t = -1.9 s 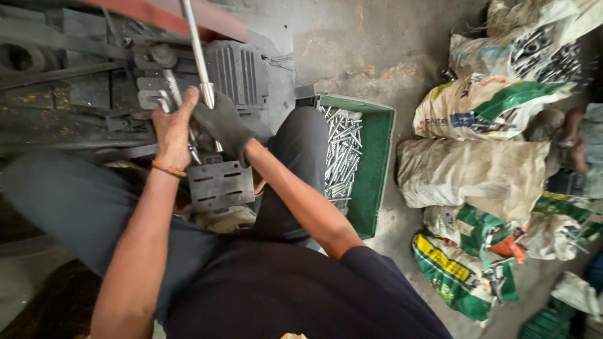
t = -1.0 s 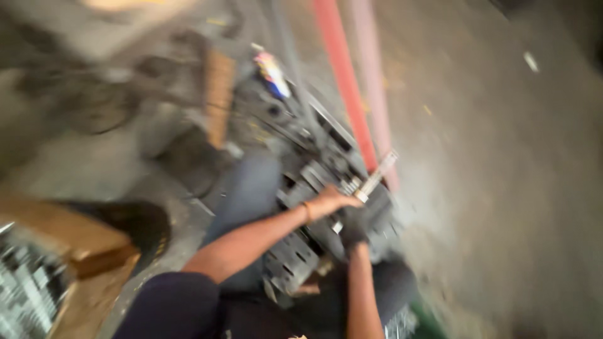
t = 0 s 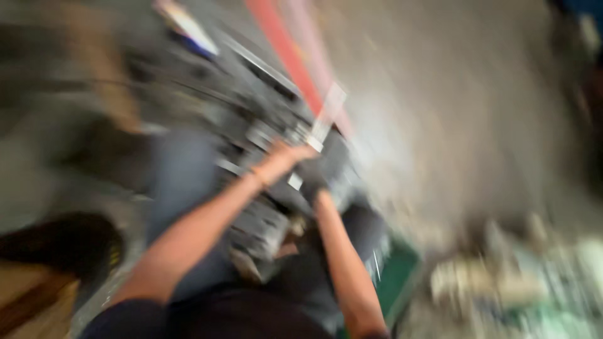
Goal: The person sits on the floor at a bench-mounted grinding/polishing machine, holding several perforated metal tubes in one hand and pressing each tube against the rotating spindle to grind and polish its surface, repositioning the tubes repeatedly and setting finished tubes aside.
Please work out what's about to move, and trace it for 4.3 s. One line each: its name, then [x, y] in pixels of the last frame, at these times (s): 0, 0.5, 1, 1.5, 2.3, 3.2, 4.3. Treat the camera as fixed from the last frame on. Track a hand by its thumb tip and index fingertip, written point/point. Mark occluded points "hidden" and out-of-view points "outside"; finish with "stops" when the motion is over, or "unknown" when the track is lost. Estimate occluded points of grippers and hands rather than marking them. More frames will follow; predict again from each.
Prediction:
bunch of perforated metal tubes: [294, 141] [280, 148] [281, 149] [283, 141] [288, 128] stops
steel rod tool with handle: [317, 139] [301, 143] [298, 143] [302, 133] [311, 124] [319, 117] [319, 114]
shiny perforated metal tube: [330, 108] [312, 124] [312, 119] [313, 115] [319, 111] [325, 106] [324, 107]
left hand: [312, 152]/[314, 150] [302, 149]/[301, 147] [300, 151]/[300, 147] [305, 140]/[304, 137] [311, 129]/[306, 130] [314, 117]/[304, 128] [315, 130]/[304, 130]
right hand: [292, 151]/[290, 151] [283, 149]/[280, 151] [283, 148]/[281, 148] [284, 141]/[282, 142] [294, 133]/[292, 135] [302, 118]/[301, 129] [301, 115]/[288, 113]

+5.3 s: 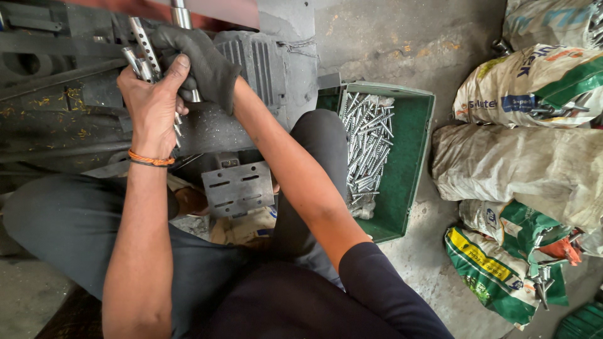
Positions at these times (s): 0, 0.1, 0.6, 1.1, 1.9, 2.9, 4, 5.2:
bunch of perforated metal tubes: [154, 79] [153, 79] [156, 106] [186, 141] [159, 146] [57, 178] [178, 125] [167, 134]
steel rod tool with handle: [182, 21] [181, 21] [177, 44] [204, 81] [197, 88] [316, 198] [296, 218] [209, 84]
shiny perforated metal tube: [178, 3] [178, 3] [171, 16] [191, 33] [172, 48] [130, 148] hidden hidden
left hand: [186, 57]/[174, 70] [186, 58]/[173, 70] [183, 82]/[171, 94] [208, 115]/[200, 123] [182, 126]/[173, 123] [76, 147]/[75, 152] [112, 63]/[142, 76] [194, 92]/[186, 101]
right hand: [160, 42]/[147, 51] [156, 43]/[145, 52] [159, 75]/[149, 74] [192, 122]/[191, 111] [189, 119]/[186, 121] [320, 238]/[314, 225] [312, 239]/[298, 244] [187, 99]/[195, 98]

